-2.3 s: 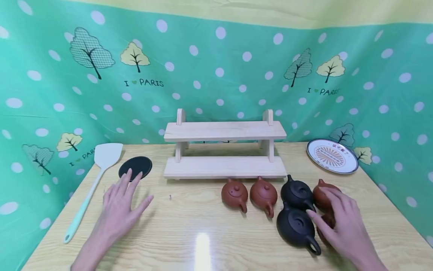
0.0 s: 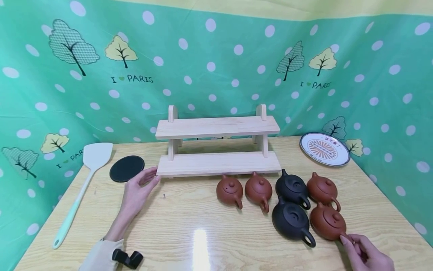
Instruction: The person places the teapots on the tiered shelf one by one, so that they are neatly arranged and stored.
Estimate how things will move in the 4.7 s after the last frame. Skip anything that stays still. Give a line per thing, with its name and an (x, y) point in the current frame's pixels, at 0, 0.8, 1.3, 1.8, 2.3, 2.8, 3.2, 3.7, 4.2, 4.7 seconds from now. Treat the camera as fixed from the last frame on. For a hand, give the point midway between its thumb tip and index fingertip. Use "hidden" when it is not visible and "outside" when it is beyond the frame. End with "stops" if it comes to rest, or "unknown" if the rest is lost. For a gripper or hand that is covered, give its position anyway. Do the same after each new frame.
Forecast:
brown clay teapot: (328, 223) (327, 216) (326, 211) (312, 197) (294, 186) (284, 177) (274, 170) (265, 163) (256, 156) (249, 150)

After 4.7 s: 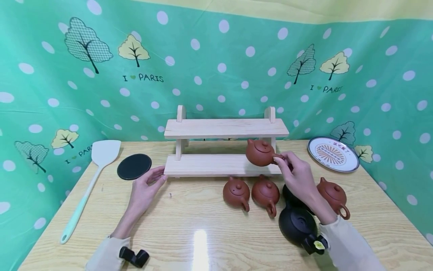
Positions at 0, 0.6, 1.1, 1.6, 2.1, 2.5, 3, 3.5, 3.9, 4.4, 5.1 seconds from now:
brown clay teapot: (260, 153) (250, 146) (241, 141) (231, 136) (223, 133) (217, 131) (211, 128) (206, 124) stops
right hand: (275, 161) (265, 154) (255, 148) (244, 142) (235, 137) (228, 135) (221, 131) (215, 127) (212, 124) (219, 125) (260, 146)

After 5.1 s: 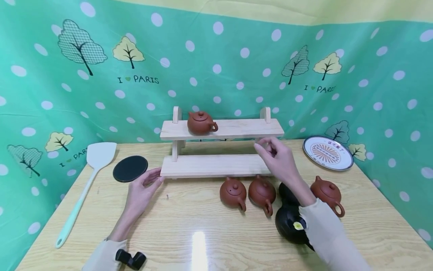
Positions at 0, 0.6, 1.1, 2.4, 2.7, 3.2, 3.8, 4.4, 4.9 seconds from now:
black clay teapot: (292, 224) (292, 224) (292, 224) (292, 224) (292, 224) (293, 217) (295, 217) (295, 215) (295, 210)
right hand: (256, 146) (286, 174) (300, 193) (314, 233) (311, 239) (310, 242) (314, 240) (317, 238) (319, 234)

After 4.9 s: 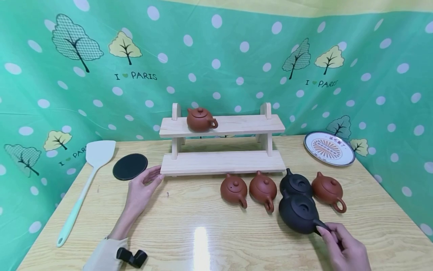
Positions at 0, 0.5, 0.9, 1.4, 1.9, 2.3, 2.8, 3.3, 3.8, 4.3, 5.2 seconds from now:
black clay teapot: (298, 213) (295, 202) (289, 192) (281, 181) (269, 170) (263, 161) (255, 151) (247, 140) (241, 132) (237, 125) (231, 120)
right hand: (320, 231) (317, 219) (309, 208) (300, 195) (288, 182) (282, 172) (272, 161) (263, 148) (256, 138) (250, 131) (242, 125)

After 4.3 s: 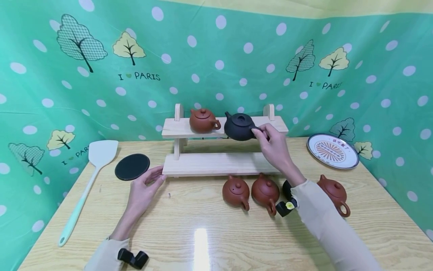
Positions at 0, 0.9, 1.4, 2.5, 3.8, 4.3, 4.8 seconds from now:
black clay teapot: (239, 126) (234, 121) stops
right hand: (253, 132) (245, 126) (243, 125) (259, 138) (280, 198) (275, 208) (269, 210)

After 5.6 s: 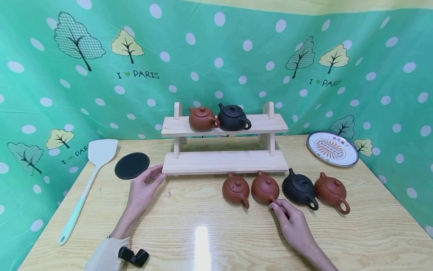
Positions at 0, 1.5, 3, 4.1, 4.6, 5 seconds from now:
round brown clay teapot: (265, 189) (272, 175) (271, 143) (269, 125) (265, 120) (263, 118)
right hand: (270, 208) (282, 192) (280, 156) (277, 137) (272, 130) (271, 127)

